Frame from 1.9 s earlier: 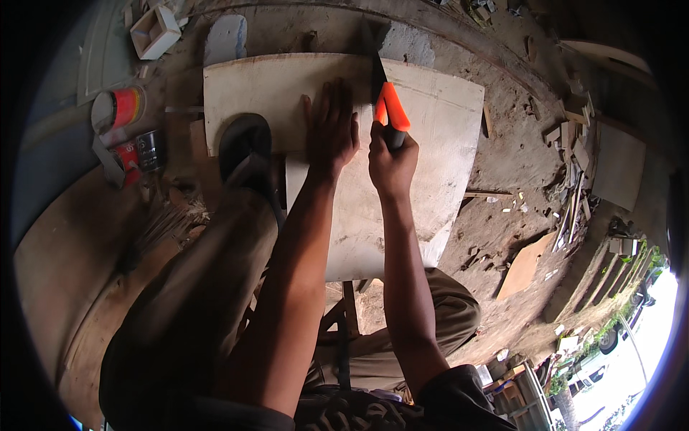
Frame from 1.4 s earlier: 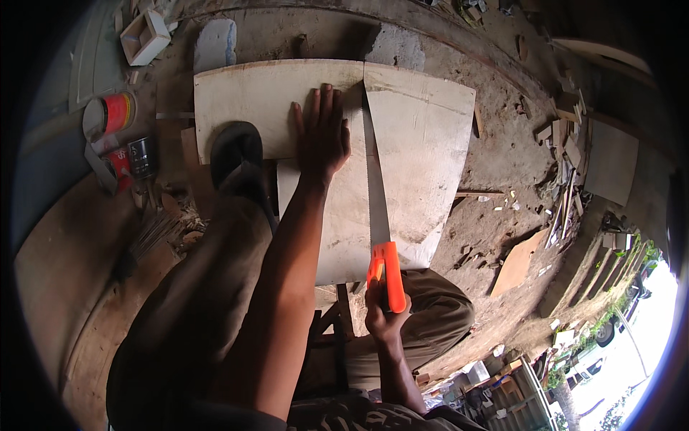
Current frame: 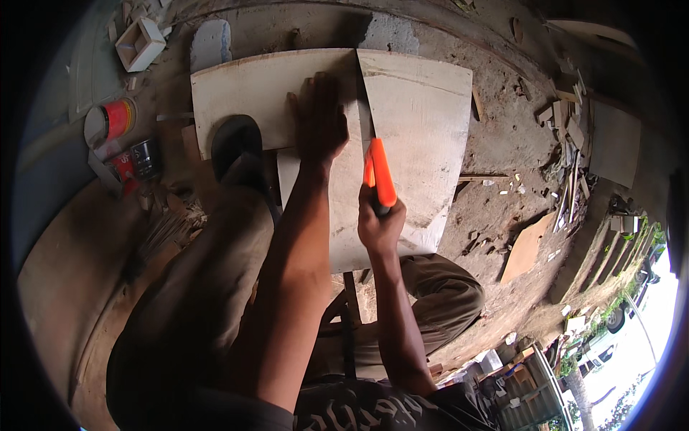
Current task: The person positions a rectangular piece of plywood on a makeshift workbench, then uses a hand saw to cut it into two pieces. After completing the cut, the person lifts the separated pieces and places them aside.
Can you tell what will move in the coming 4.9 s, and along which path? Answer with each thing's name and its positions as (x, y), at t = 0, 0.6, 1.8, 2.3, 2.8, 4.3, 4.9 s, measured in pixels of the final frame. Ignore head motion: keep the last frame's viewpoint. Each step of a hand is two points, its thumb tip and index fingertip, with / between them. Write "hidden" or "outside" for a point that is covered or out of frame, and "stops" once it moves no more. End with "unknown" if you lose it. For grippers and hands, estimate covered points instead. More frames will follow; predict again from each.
hand saw with orange handle: (372, 140) (368, 90) (379, 189) (380, 194) (362, 127) (397, 165) (390, 216)
right hand: (366, 191)/(366, 200) (362, 132)/(362, 140) (376, 262)/(377, 265) (380, 253)/(381, 265) (352, 172)/(353, 173) (404, 205)/(405, 224) (386, 283)/(393, 300)

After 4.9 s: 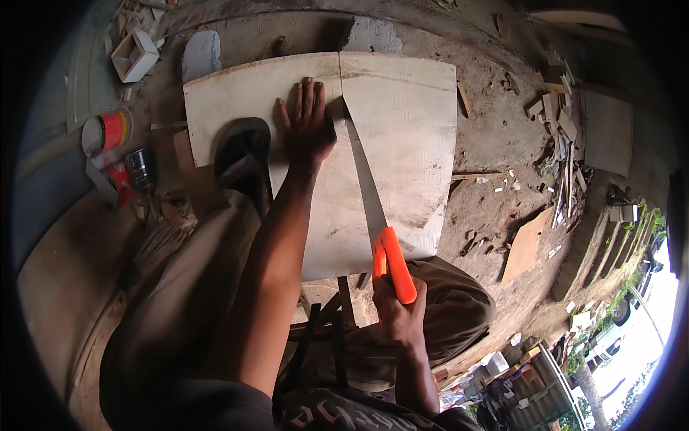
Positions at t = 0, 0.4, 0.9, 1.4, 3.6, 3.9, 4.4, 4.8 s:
hand saw with orange handle: (376, 210) (360, 133) (366, 198) (363, 163) (409, 151) (430, 64) (402, 89) (542, 43)
rectangular plywood piece: (264, 108) (262, 108) (262, 105) (263, 105) (100, 135) (96, 66) (132, 122) (96, 147)
large notched plywood sheet: (377, 167) (377, 167) (377, 167) (377, 167) (377, 167) (377, 167) (377, 167) (454, 48)
right hand: (375, 278)/(383, 296) (351, 172)/(357, 186) (362, 259)/(370, 277) (387, 203)/(396, 219) outside (362, 367)/(392, 372) (259, 396)/(332, 387) (547, 287)/(592, 278)

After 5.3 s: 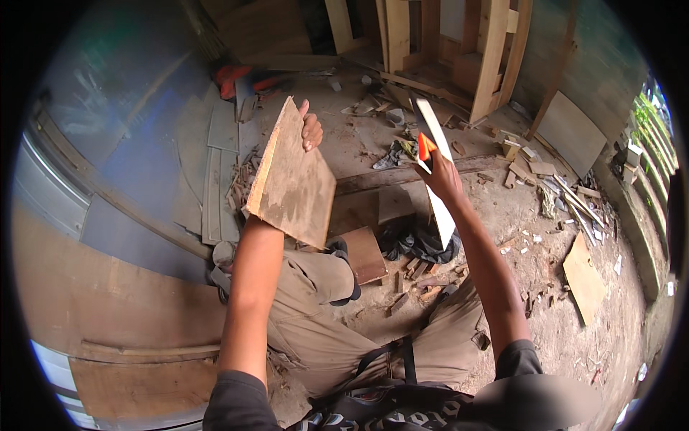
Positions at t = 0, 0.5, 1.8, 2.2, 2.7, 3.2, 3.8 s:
hand saw with orange handle: (424, 140) (414, 208) (422, 211) (424, 205) stops
rectangular plywood piece: (293, 178) (327, 187) (376, 182) (392, 146) (347, 195) outside outside
large notched plywood sheet: (438, 178) (427, 191) (419, 192) stops
left hand: (303, 101)/(299, 134) (293, 113)/(302, 133) (343, 155)/(338, 162) (336, 141)/(331, 149) (262, 242)/(263, 251) outside outside
right hand: (414, 166)/(430, 154) (428, 219)/(430, 227) (425, 192)/(420, 203) (456, 175)/(464, 145) (446, 190)/(415, 177) outside outside

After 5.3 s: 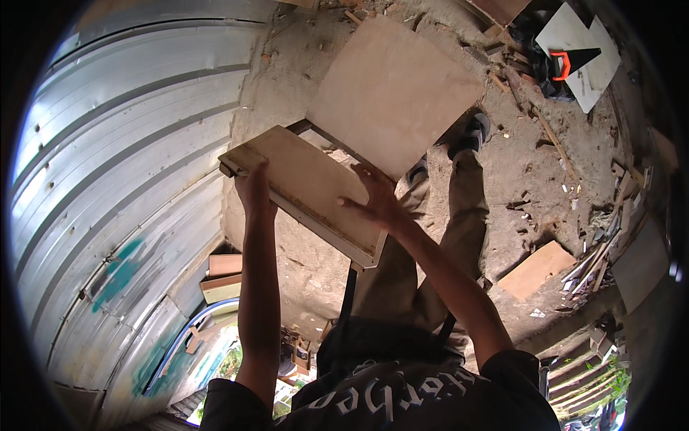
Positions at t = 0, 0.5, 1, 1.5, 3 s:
rectangular plywood piece: (312, 189) (337, 159) (336, 158) (339, 163) (326, 180)
left hand: (263, 157)/(257, 152) (257, 152)/(257, 149) (260, 156)/(259, 152) (245, 161)/(228, 172) (277, 143)/(264, 142)
right hand: (339, 202)/(353, 166) (332, 202)/(334, 179) (350, 192)/(348, 175) (387, 183)/(400, 175) (371, 213)/(386, 210)

